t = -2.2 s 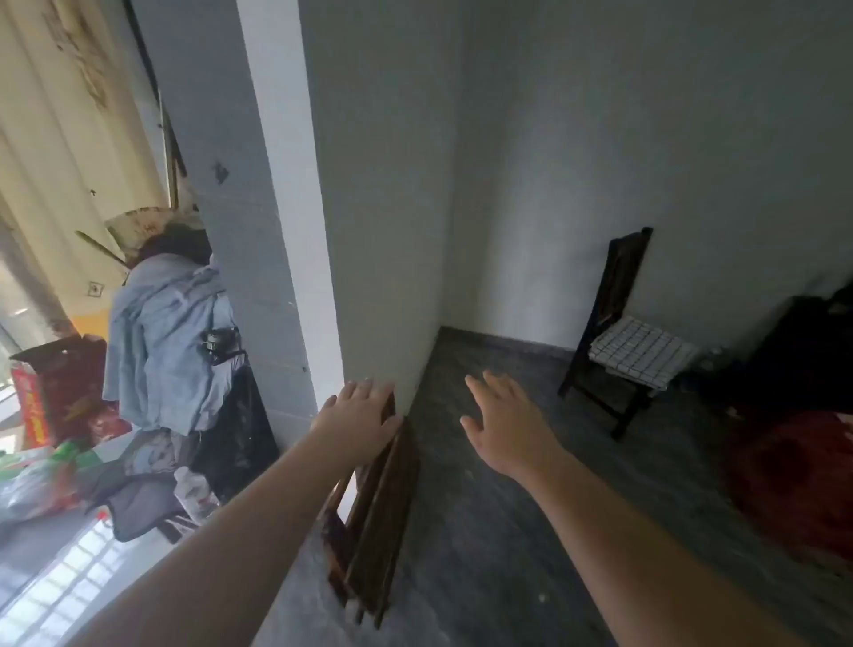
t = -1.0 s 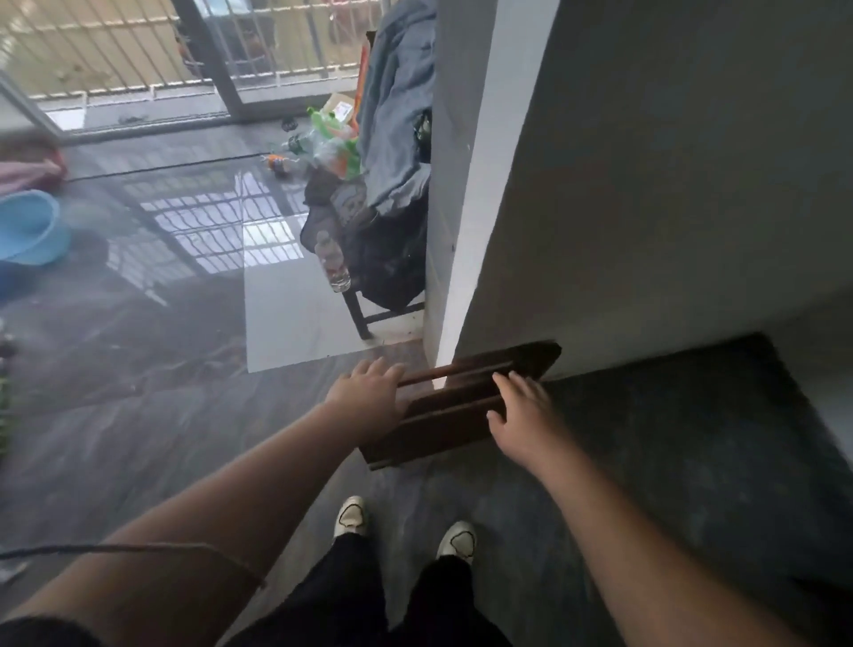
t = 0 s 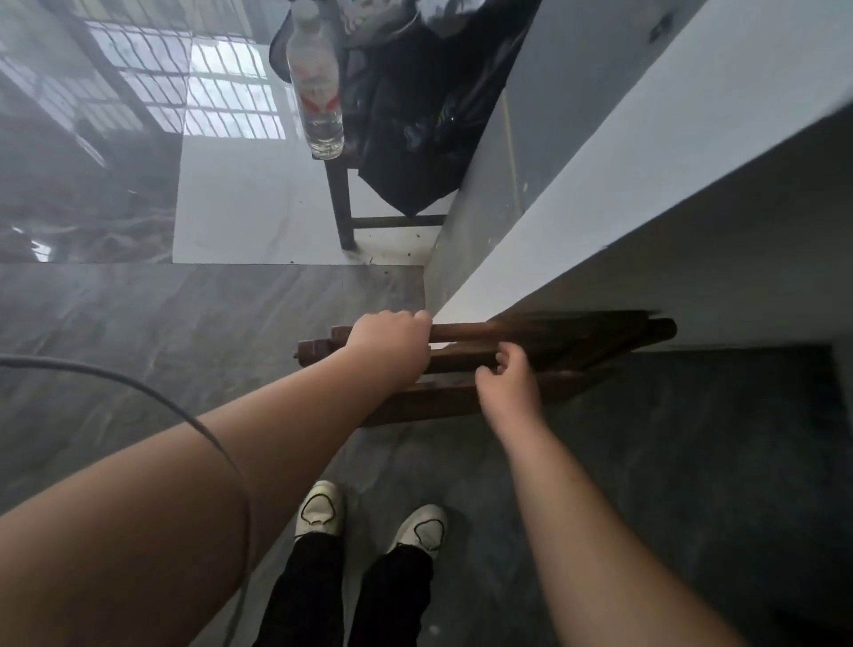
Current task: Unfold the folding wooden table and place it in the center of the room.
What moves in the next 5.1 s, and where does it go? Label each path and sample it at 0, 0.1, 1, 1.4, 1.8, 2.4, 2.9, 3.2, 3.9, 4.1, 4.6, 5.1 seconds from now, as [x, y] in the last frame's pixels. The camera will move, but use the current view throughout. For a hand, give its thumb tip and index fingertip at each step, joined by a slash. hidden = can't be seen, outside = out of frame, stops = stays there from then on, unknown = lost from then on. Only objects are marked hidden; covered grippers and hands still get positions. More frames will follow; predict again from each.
folding wooden table: [467, 363] [476, 373] [498, 451] [532, 577] outside outside outside outside outside outside outside outside
left hand: [420, 341]/[421, 328] [424, 356]/[423, 345] [457, 558]/[453, 553] outside outside unknown
right hand: [484, 365]/[496, 344] [504, 369]/[500, 357] [611, 527]/[602, 525] outside outside unknown

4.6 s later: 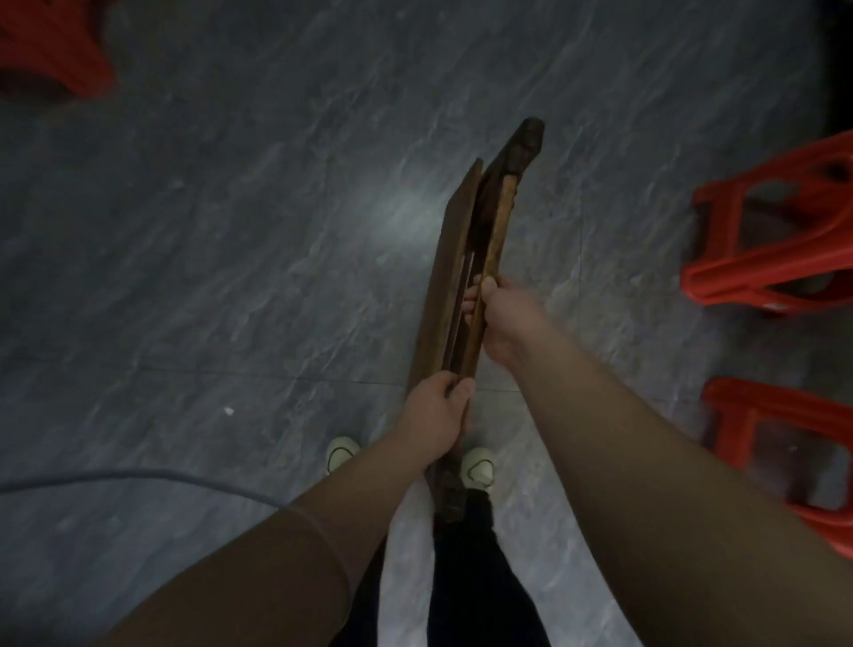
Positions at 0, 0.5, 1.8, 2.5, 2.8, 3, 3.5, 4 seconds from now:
folding wooden table: [460, 313] [382, 276] [379, 264] [368, 286] [355, 305] [350, 323] [371, 342] [372, 367]
left hand: [472, 373]/[473, 392] [392, 335]/[396, 352] [375, 331]/[369, 337] [350, 360]/[355, 330] [320, 400]/[346, 351] [310, 431]/[328, 379] [334, 447]/[339, 407] [374, 429]/[366, 388]
right hand: [488, 281]/[472, 282] [398, 240]/[382, 245] [404, 283]/[405, 272] [420, 371]/[420, 334] [407, 427]/[414, 385] [404, 450]/[413, 406] [396, 456]/[400, 418] [363, 432]/[373, 399]

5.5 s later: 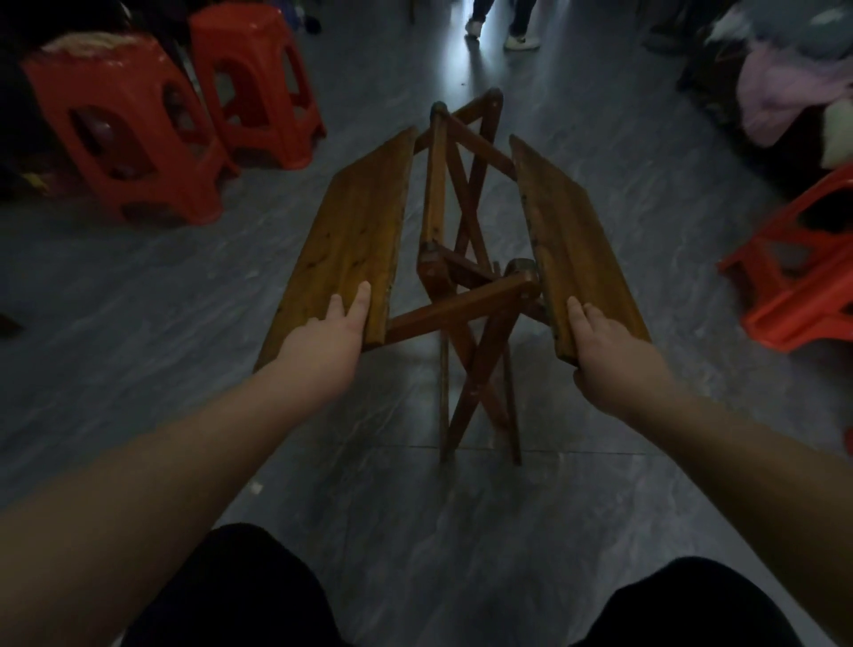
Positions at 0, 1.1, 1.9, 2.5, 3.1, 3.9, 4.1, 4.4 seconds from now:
folding wooden table: [460, 247] [511, 177] [560, 213] [551, 243] [545, 268] [544, 271] [545, 260] [545, 260]
left hand: [346, 355]/[365, 278] [365, 263]/[414, 196] [439, 297]/[489, 230] [451, 338]/[498, 279] [483, 373]/[515, 316] [524, 398]/[521, 322] [533, 390]/[518, 320] [509, 382]/[507, 327]
right hand: [575, 365]/[574, 289] [680, 299]/[632, 208] [656, 342]/[636, 255] [599, 385]/[600, 299] [558, 391]/[574, 328] [547, 398]/[575, 332] [542, 397]/[575, 330] [558, 411]/[576, 336]

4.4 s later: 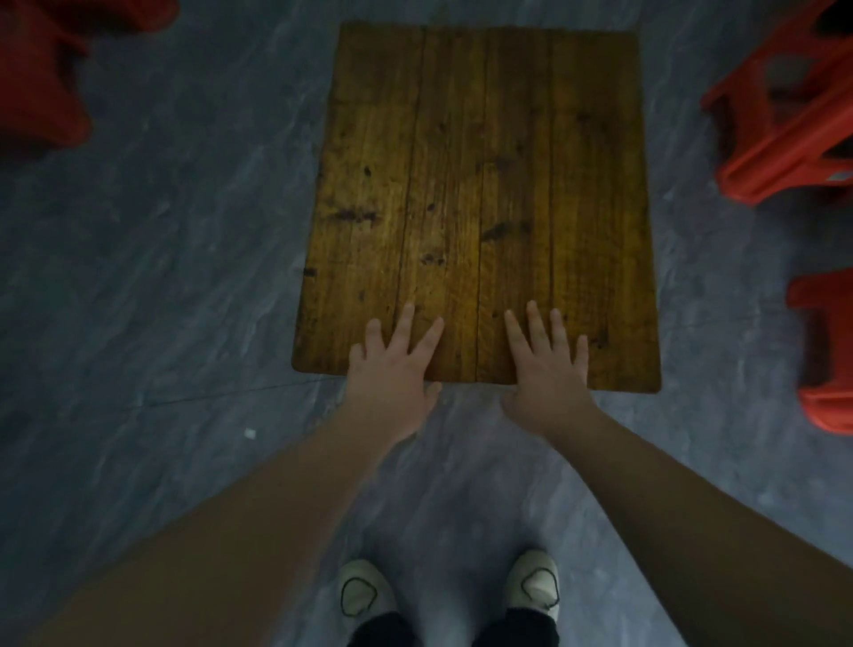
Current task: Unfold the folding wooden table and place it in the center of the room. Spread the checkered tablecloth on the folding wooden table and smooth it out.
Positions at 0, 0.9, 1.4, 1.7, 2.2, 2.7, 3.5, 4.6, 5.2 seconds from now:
folding wooden table: [481, 200] [491, 176] [482, 145] [461, 96] [435, 20] outside outside stops
left hand: [446, 374]/[439, 311] [461, 377]/[438, 297] [454, 343]/[435, 273] [455, 287]/[428, 227] [440, 218]/[411, 154] [447, 158]/[415, 99] [447, 136]/[415, 76] unknown
right hand: [498, 386]/[514, 305] [524, 382]/[535, 314] [530, 352]/[531, 286] [525, 301]/[521, 236] [506, 216]/[499, 151] [512, 158]/[500, 95] [509, 127]/[499, 69] unknown

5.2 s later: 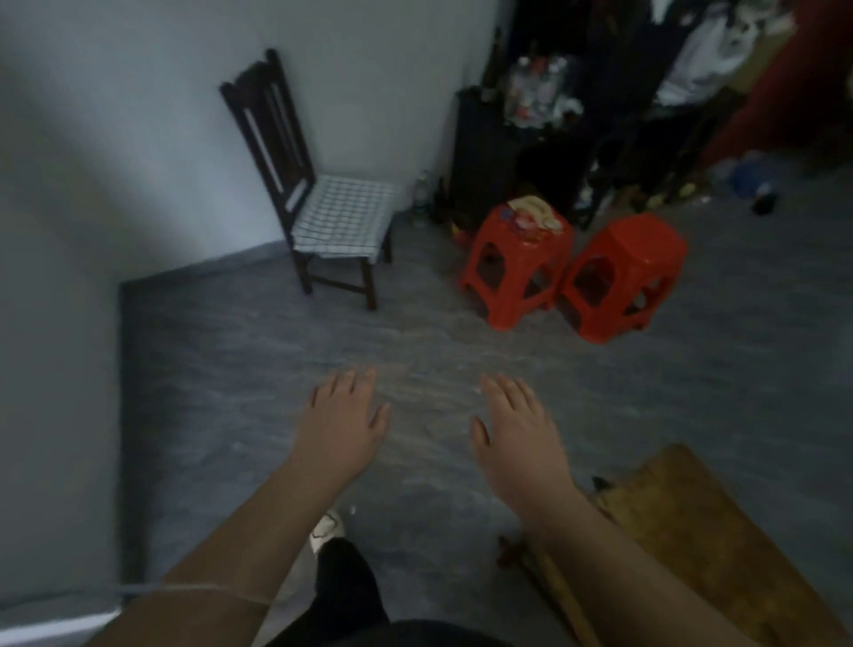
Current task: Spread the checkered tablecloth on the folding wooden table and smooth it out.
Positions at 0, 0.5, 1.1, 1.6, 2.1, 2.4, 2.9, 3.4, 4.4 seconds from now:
white checkered tablecloth: [344, 216] [344, 216] [344, 216] [344, 216] [348, 216] [348, 217] [347, 205] [364, 152] [507, 204]
left hand: [387, 400]/[370, 365] [226, 267]/[222, 260] [275, 186]/[268, 179] [331, 201]/[328, 195] [344, 251]/[344, 236] [341, 246]/[343, 234] [337, 234]/[341, 211] [330, 154]/[343, 139] [505, 180]/[538, 166]
right hand: [473, 416]/[489, 375] [298, 259]/[311, 232] [334, 187]/[339, 174] [370, 201]/[375, 204] [368, 234]/[370, 240] [363, 232]/[370, 237] [359, 214]/[360, 216] [360, 133]/[362, 132] [536, 202]/[537, 201]

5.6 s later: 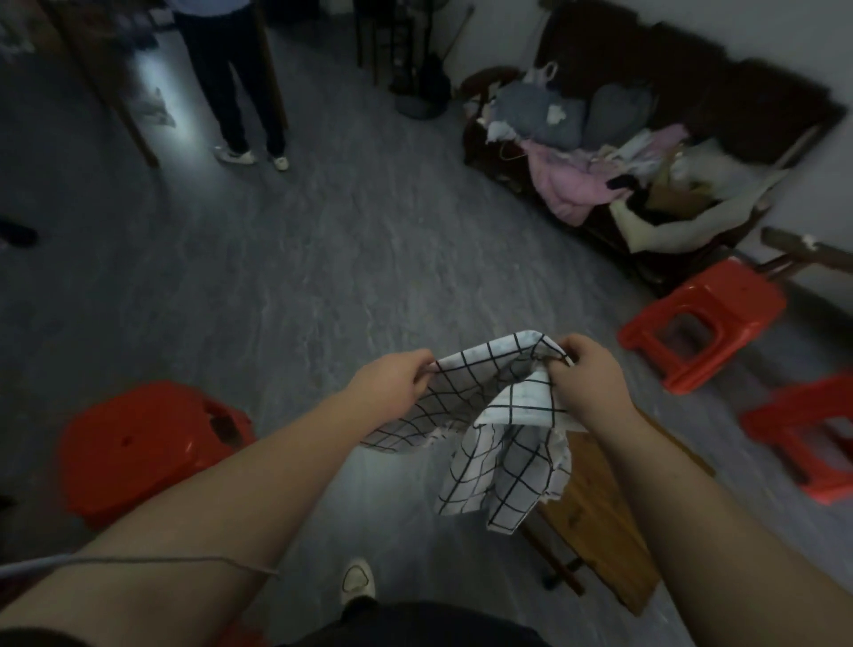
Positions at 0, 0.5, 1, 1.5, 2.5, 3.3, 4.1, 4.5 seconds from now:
white checkered tablecloth: [490, 420] [610, 282] [747, 264] [808, 252] outside outside outside outside
left hand: [428, 371]/[426, 375] [579, 310]/[586, 261] [704, 265]/[704, 266] [812, 256]/[810, 254] outside outside outside outside
right hand: [553, 358]/[548, 353] [660, 278]/[657, 281] [789, 285]/[771, 287] outside outside unknown

